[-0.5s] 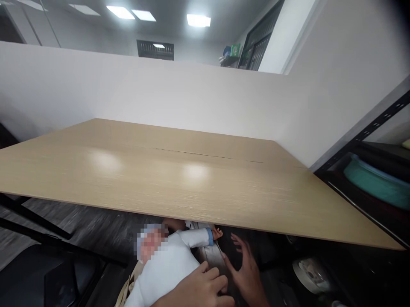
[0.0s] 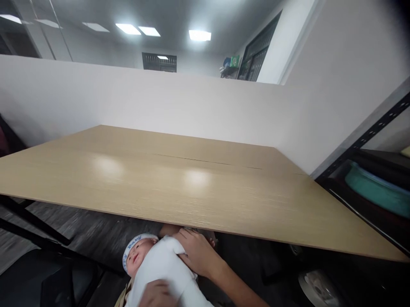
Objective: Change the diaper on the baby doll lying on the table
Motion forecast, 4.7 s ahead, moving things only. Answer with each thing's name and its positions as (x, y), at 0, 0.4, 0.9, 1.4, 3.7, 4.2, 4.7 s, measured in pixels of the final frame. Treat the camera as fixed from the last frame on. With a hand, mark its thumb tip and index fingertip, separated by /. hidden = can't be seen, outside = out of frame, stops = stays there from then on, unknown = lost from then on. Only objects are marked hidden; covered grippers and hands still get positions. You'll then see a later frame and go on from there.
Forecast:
baby doll in white outfit: (172, 286) (171, 284) (209, 221) (208, 206) (201, 153) stops
white disposable diaper: (206, 237) hidden hidden hidden hidden hidden (199, 246)
right hand: (179, 251)/(172, 241) (202, 265)/(188, 235) (230, 204)/(227, 202) unknown

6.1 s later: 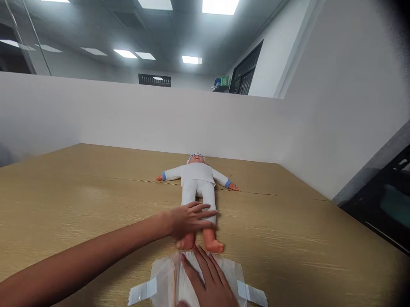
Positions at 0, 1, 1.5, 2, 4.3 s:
baby doll in white outfit: (197, 177) (191, 164) (195, 166) (196, 178) (195, 180)
white disposable diaper: (195, 294) (194, 235) (194, 212) (195, 216) (195, 196)
left hand: (188, 233)/(215, 227) (213, 174)/(215, 165) (212, 186)/(215, 174) (185, 215)/(194, 202) (187, 176)/(186, 181)

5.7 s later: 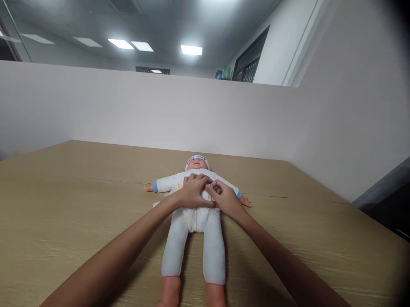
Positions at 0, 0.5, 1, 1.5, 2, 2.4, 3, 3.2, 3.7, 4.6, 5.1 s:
left hand: (215, 205)/(215, 186) (178, 190)/(178, 185) (166, 197)/(159, 202) (188, 178)/(187, 189) (182, 180)/(178, 183) (189, 227)/(186, 234) (193, 226)/(182, 230) (192, 226)/(183, 228) (192, 228)/(186, 227) (191, 226)/(185, 214) (187, 217)/(188, 219)
right hand: (206, 186)/(211, 192) (214, 202)/(207, 189) (180, 191)/(184, 188) (185, 187)/(181, 177) (196, 185)/(188, 175) (207, 236)/(203, 236) (205, 230)/(203, 233) (206, 234)/(202, 230) (202, 240)/(203, 230) (206, 229)/(208, 225) (208, 223)/(207, 224)

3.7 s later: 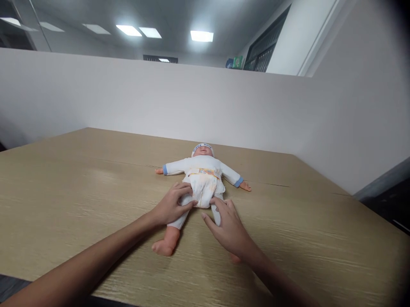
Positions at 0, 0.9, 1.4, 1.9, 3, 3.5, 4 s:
baby doll in white outfit: (203, 168) (203, 168) (203, 168) (203, 168) (214, 194) outside outside
white disposable diaper: (203, 188) (202, 189) (203, 189) (203, 189) (226, 229) outside outside
left hand: (198, 202)/(193, 201) (197, 200)/(192, 192) (195, 191)/(194, 195) (195, 189)/(192, 193) (181, 195)/(174, 185) outside outside
right hand: (206, 212)/(207, 205) (209, 204)/(211, 201) (212, 198)/(211, 200) (213, 198)/(215, 201) (235, 186)/(227, 174) outside outside

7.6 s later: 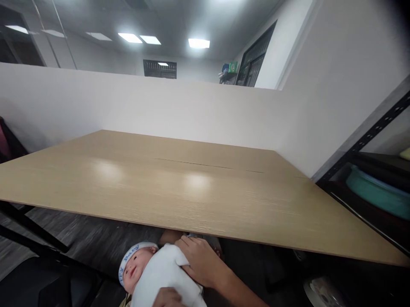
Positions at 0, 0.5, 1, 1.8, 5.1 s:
baby doll in white outfit: (172, 286) (198, 265) (205, 209) (203, 173) (202, 154)
white disposable diaper: (205, 242) hidden hidden hidden (200, 225)
right hand: (182, 263)/(177, 254) (218, 227)/(216, 216) (229, 200)/(227, 196) (223, 174)/(224, 172) (197, 220)/(193, 201)

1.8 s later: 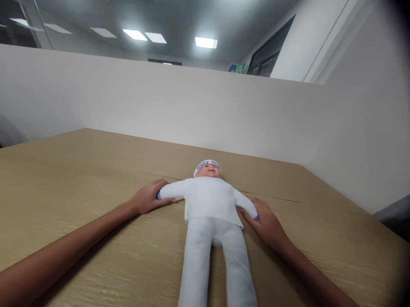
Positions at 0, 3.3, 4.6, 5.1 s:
baby doll in white outfit: (211, 207) (211, 179) (207, 162) (207, 167)
white disposable diaper: hidden outside (205, 234) (208, 228)
left hand: (174, 200)/(170, 191) outside (238, 182)/(248, 166) (236, 198)/(245, 180)
right hand: (242, 208)/(242, 202) outside/(192, 287) (199, 198)/(195, 189) (225, 200)/(227, 189)

